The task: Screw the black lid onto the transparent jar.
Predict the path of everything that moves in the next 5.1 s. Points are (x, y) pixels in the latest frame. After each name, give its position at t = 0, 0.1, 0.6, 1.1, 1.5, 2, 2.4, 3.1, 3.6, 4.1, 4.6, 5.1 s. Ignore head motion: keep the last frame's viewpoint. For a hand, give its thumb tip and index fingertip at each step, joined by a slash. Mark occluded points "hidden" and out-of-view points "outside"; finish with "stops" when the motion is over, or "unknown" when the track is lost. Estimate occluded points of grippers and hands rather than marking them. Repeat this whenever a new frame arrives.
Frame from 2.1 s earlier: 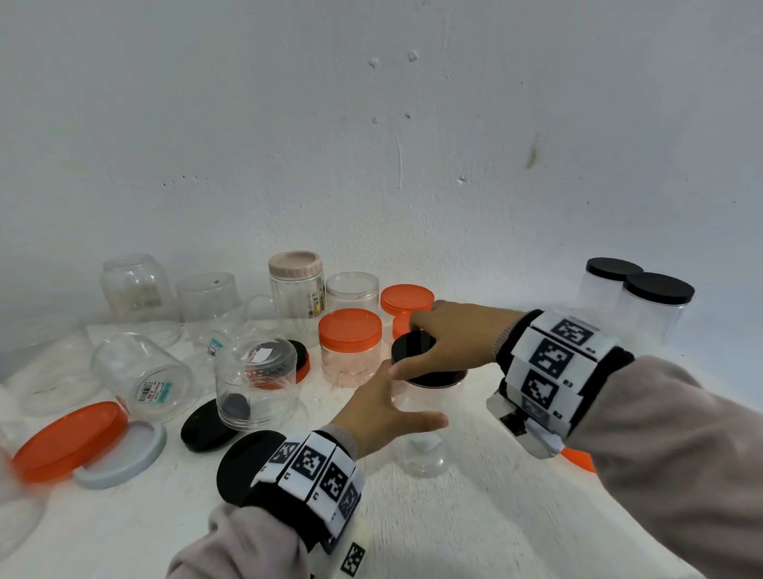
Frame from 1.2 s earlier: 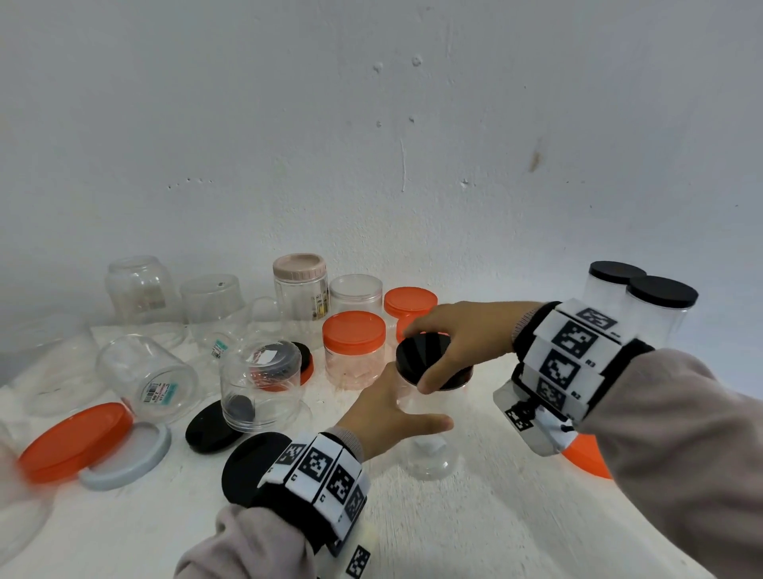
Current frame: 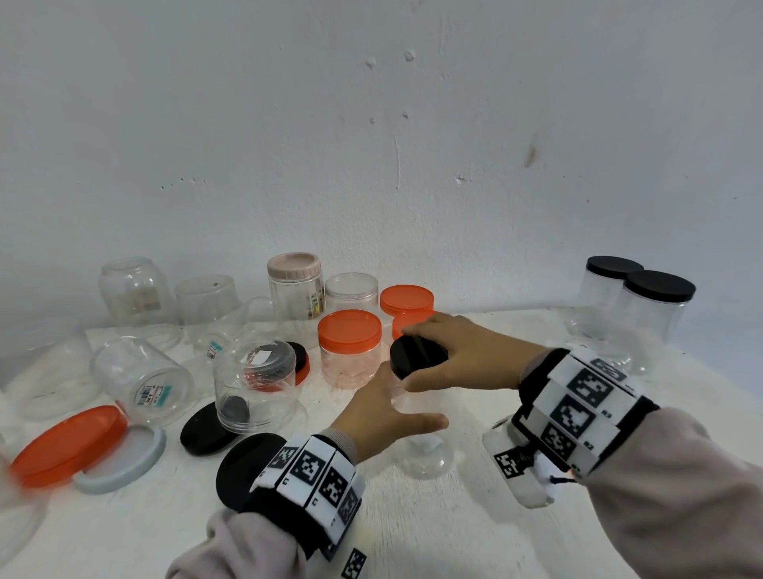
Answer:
black lid: (424, 357) (425, 356) (431, 358) (433, 355) (427, 355) (490, 339) (608, 248) (568, 273) (548, 271) (536, 271) stops
tall transparent jar: (424, 427) (424, 428) (427, 429) (431, 427) (427, 427) (458, 404) (565, 277) (555, 312) (540, 314) hidden hidden hidden
black lid: (249, 468) (249, 468) (249, 468) (249, 468) (249, 468) (249, 468) (270, 467) (275, 464) (267, 459) (179, 434) (21, 462) outside
tall transparent jar: (141, 380) (141, 380) (141, 380) (141, 380) (141, 380) (141, 380) (141, 380) (141, 380) (141, 380) (141, 380) (141, 380) (128, 368)
left hand: (447, 416)/(415, 351) (447, 416)/(416, 357) (450, 416)/(416, 349) (452, 418)/(418, 352) (452, 415)/(418, 356) (355, 438)/(344, 395) (309, 469)/(296, 418) (312, 478)/(300, 425) (296, 457)/(293, 412) (192, 435)/(215, 410) (22, 443)/(71, 413) outside
right hand: (400, 380)/(394, 340) (395, 374)/(402, 342) (410, 385)/(400, 344) (405, 383)/(391, 335) (396, 374)/(396, 328) (461, 375)/(441, 313) (582, 281)/(594, 227) (552, 292)/(556, 268) (543, 291)/(543, 272) (419, 315)/(412, 281) (112, 395)/(117, 354) (112, 406)/(144, 355)

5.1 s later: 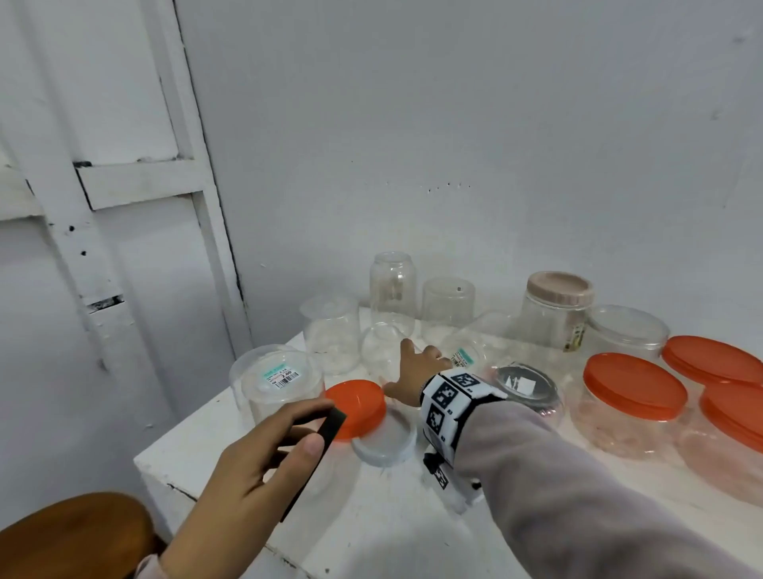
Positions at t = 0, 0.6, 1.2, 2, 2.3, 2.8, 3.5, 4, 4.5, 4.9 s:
black lid: (315, 454) (394, 403) (615, 343) outside outside outside outside outside stops
tall transparent jar: (389, 353) (430, 351) (626, 472) (672, 525) (680, 534) stops
left hand: (316, 451)/(340, 407) (390, 392)/(405, 356) (612, 331)/(579, 299) outside/(759, 385) outside outside/(752, 386) outside/(704, 427) outside/(698, 425) stops
right hand: (386, 388)/(408, 348) (434, 343)/(460, 351) outside/(650, 474) (698, 568)/(671, 450) (707, 578)/(671, 454) (709, 578)/(682, 458) (709, 498)/(664, 408) (739, 515)/(656, 406) outside/(653, 411) outside/(653, 414)

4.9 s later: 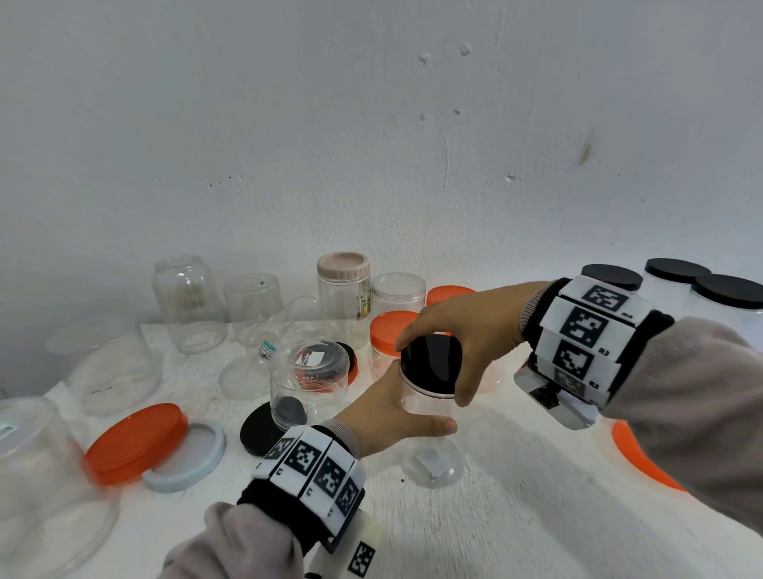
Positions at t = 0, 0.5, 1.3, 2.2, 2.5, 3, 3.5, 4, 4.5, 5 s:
black lid: (435, 363) (438, 365) (448, 365) stops
right hand: (449, 405)/(391, 352) (440, 404)/(403, 345) (414, 396)/(420, 351) (443, 394)/(396, 347) (422, 397)/(408, 349) (419, 398)/(410, 350) (417, 394)/(410, 349) (423, 395)/(407, 349) (427, 394)/(402, 349) (434, 393)/(396, 347)

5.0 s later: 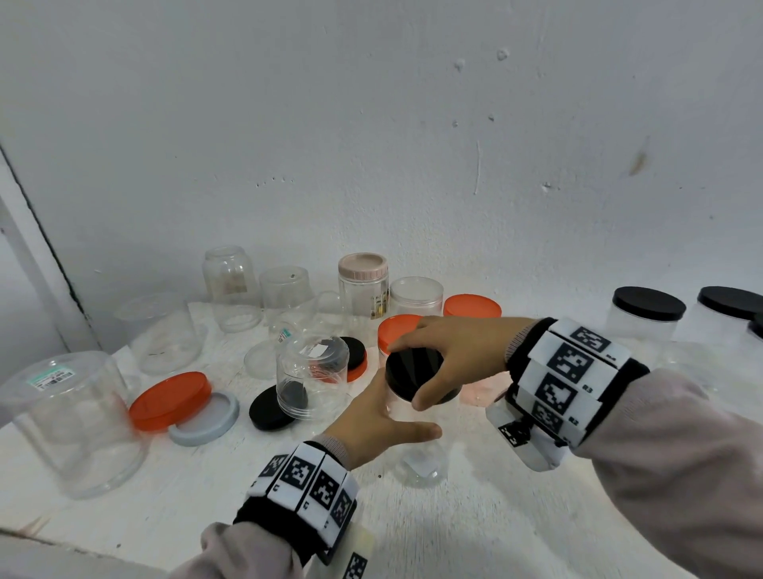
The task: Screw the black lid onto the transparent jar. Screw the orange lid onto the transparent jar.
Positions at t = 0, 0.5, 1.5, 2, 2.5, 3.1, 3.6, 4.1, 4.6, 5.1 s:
black lid: (421, 374) (419, 375) (429, 376) (568, 340) (599, 319) (608, 315) stops
tall transparent jar: (420, 437) (419, 439) (440, 438) (571, 404) (602, 369) (599, 361) stops
orange lid: (652, 513) (652, 513) (652, 513) (652, 513) (652, 513) (652, 513) (648, 501) (514, 437) (408, 378) (391, 379)
wide transparent jar: hidden hidden hidden (667, 435) (734, 456) outside outside (677, 441) (503, 433) (437, 431)
left hand: (442, 432)/(415, 358) (441, 429)/(417, 357) (453, 442)/(425, 359) (592, 397)/(560, 325) (624, 361)/(573, 319) (685, 405)/(674, 319) (708, 568)/(658, 457) (572, 465)/(517, 409) (442, 375)/(422, 374) (431, 386)/(407, 363)
right hand: (403, 398)/(381, 350) (394, 396)/(389, 350) (576, 399)/(575, 352) (626, 411)/(654, 369) (710, 424)/(738, 373) outside outside (667, 454)/(694, 385) (503, 441)/(516, 393) (439, 455)/(457, 395)

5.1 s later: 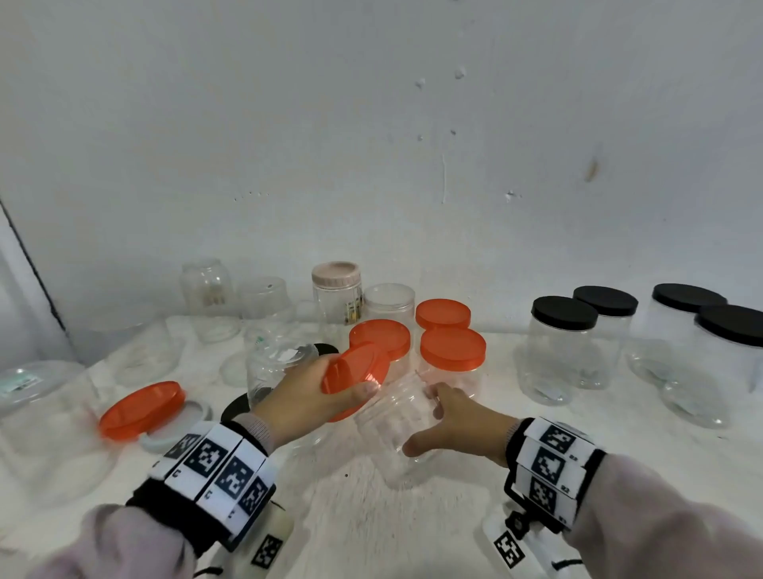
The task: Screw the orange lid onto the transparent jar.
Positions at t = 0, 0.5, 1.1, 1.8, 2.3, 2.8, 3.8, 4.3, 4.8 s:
orange lid: (355, 378) (403, 398) (424, 412) (412, 420) stops
wide transparent jar: (401, 427) (417, 455) (421, 465) stops
left hand: (383, 379)/(366, 361) (432, 420)/(400, 365) (450, 451)/(405, 362) (418, 480)/(392, 399) stops
right hand: (400, 449)/(422, 393) (425, 485)/(431, 405) (428, 476)/(436, 407) (397, 457)/(376, 378) (383, 449)/(390, 374) (387, 445)/(390, 377) (387, 440)/(398, 378) (386, 442)/(386, 381) (390, 433)/(393, 379)

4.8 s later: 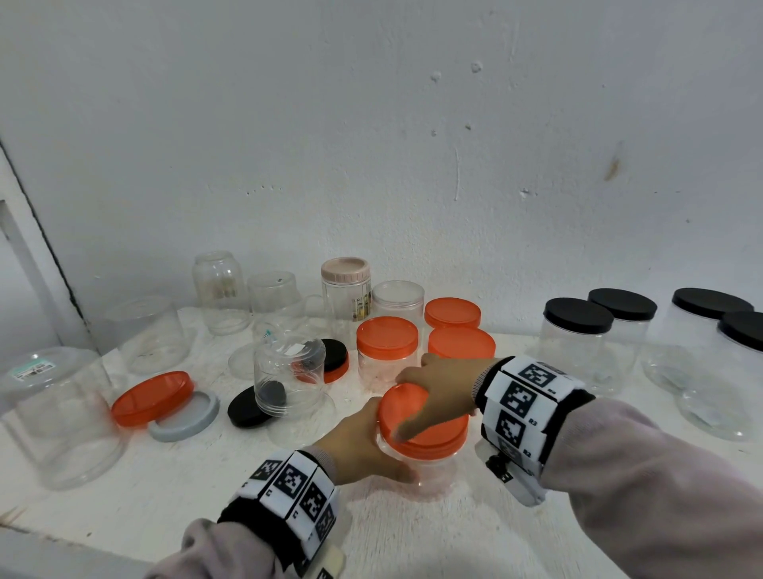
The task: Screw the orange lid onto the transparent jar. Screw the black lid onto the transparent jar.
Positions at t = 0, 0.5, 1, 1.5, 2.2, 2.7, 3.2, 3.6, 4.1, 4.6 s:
orange lid: (422, 420) (423, 421) (424, 421) (425, 423) (424, 423) (423, 423) (419, 424) (413, 416) (455, 408) (507, 391)
wide transparent jar: (421, 468) (422, 469) (423, 469) (423, 470) (422, 471) (422, 470) (420, 470) (415, 466) (445, 448) (494, 429)
left hand: (422, 479)/(400, 400) (423, 481)/(402, 401) (421, 478)/(399, 400) (422, 481)/(398, 398) (419, 477)/(396, 398) (418, 479)/(396, 398) (420, 477)/(399, 397) (421, 478)/(401, 395) (303, 407)/(311, 358) (89, 364)/(75, 326)
right hand: (394, 432)/(399, 378) (394, 424)/(405, 377) (395, 428)/(402, 383) (395, 449)/(382, 388) (398, 463)/(380, 382) (389, 455)/(389, 382) (395, 458)/(386, 383) (391, 450)/(391, 380) (440, 434)/(450, 370) (482, 402)/(514, 368)

